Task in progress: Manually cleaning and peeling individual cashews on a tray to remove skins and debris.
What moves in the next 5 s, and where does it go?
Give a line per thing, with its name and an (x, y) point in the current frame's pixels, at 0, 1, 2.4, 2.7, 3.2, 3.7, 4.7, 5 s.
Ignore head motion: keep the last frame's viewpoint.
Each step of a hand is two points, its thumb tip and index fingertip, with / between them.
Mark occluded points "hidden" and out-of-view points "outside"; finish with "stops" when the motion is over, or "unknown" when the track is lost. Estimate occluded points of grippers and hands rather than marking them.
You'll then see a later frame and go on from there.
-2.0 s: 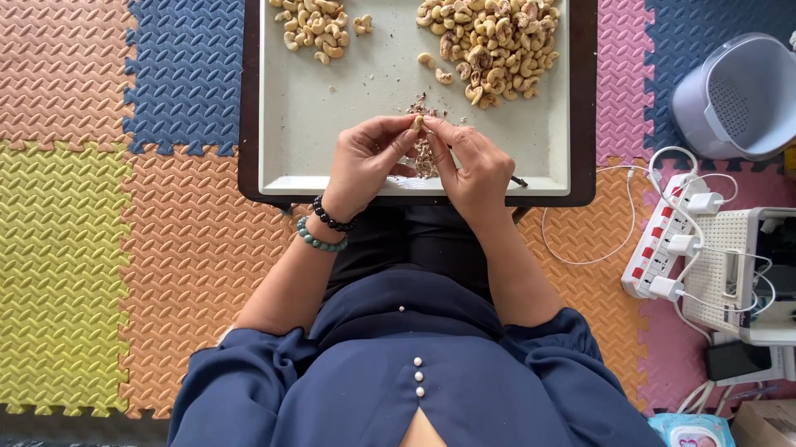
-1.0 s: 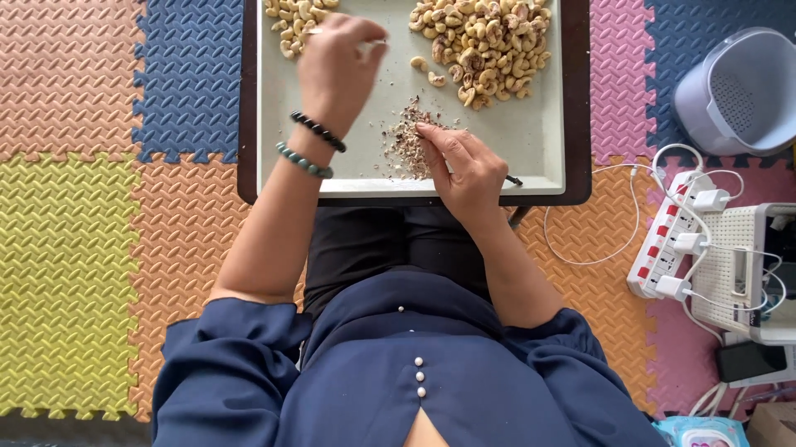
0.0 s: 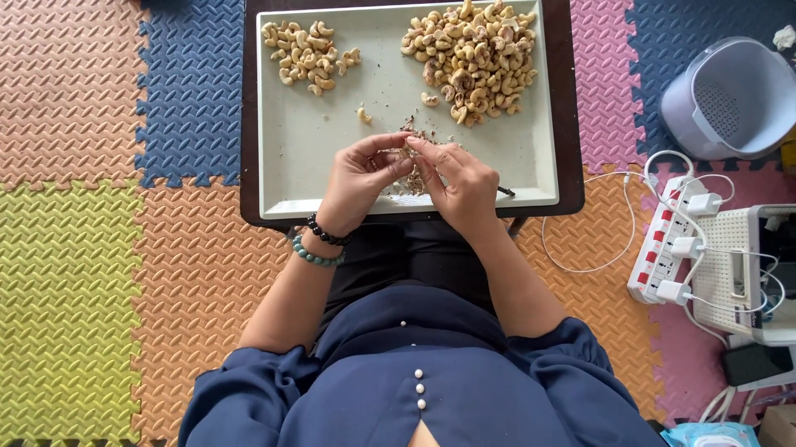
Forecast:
small black-handled knife: (465, 170) (465, 171) (466, 169) (464, 171) (467, 170) (465, 172) (460, 183) (456, 186)
left hand: (410, 166)/(401, 138) (414, 166)/(406, 141) (415, 164)/(403, 140) (411, 166)/(402, 140) (395, 145)/(404, 140) (427, 98)/(436, 84) (368, 50)/(374, 37) (347, 37)/(355, 28)
right hand: (418, 159)/(411, 142) (414, 160)/(410, 145) (418, 155)/(410, 145) (415, 159)/(407, 143) (422, 155)/(416, 147) (420, 160)/(416, 146) (412, 171)/(408, 163) (409, 175)/(406, 167)

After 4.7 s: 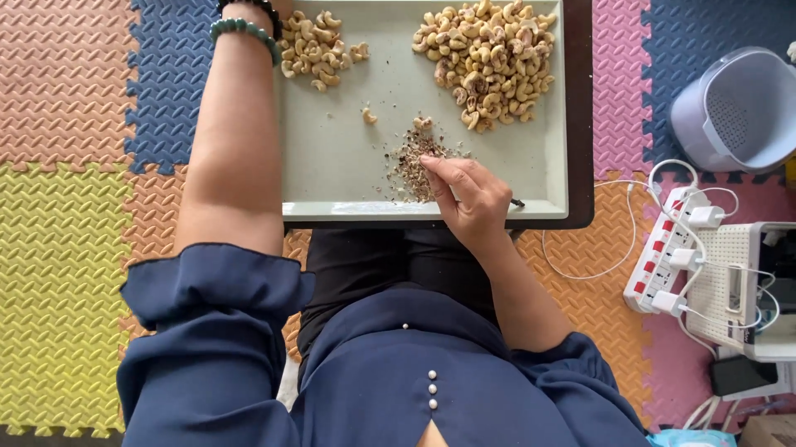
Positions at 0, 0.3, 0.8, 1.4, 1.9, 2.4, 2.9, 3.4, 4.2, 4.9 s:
small black-handled knife: (475, 183) (471, 185) (475, 180) (476, 179) (480, 176) (494, 154) (482, 159) (479, 156) (471, 160) (471, 161)
cashew with brown skin patches: (422, 122) (422, 122) (422, 122) (422, 122) (422, 122) (429, 126) (436, 130) (424, 126) (422, 125) (416, 130)
left hand: (385, 42)/(391, 29) (364, 29)/(373, 19) (350, 64)/(358, 41) (359, 50)/(370, 38) (351, 45)/(365, 35) (439, 131)/(438, 112) (423, 140)/(426, 122) (419, 137)/(416, 112) (418, 136)/(413, 114) (412, 141)/(406, 119)
right hand: (427, 169)/(423, 160) (424, 172)/(421, 165) (430, 167)/(427, 155) (433, 164)/(430, 154) (437, 162)/(435, 152) (461, 128)/(456, 113) (442, 137)/(436, 125) (434, 138)/(428, 128) (428, 134)/(423, 128) (429, 142)/(423, 132)

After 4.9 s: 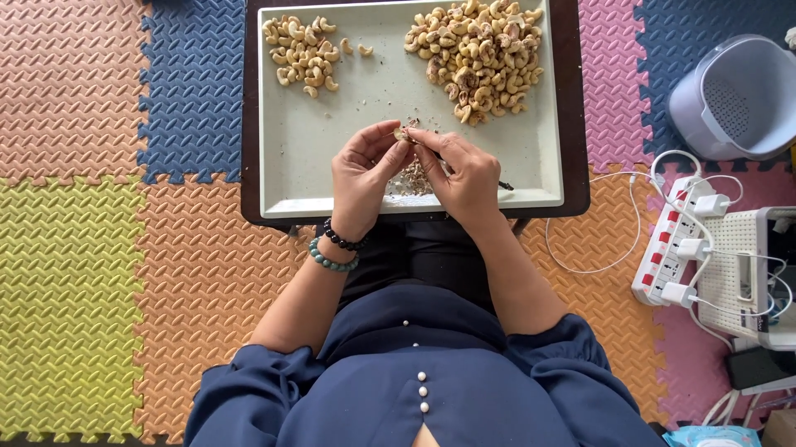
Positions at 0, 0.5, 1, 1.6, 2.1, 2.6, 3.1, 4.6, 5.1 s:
left hand: (401, 144)/(395, 123) (406, 146)/(399, 123) (405, 146)/(402, 121) (403, 148)/(406, 121) (396, 143)/(405, 124) (412, 155)/(410, 128) stops

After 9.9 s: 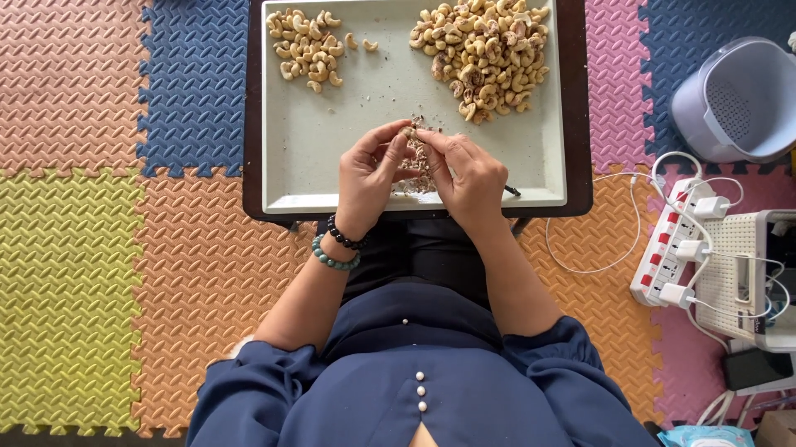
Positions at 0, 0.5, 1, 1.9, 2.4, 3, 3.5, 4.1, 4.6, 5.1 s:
left hand: (402, 139)/(406, 122) (408, 148)/(408, 119) (410, 147)/(412, 123) (402, 140)/(415, 121) (408, 149)/(411, 124) stops

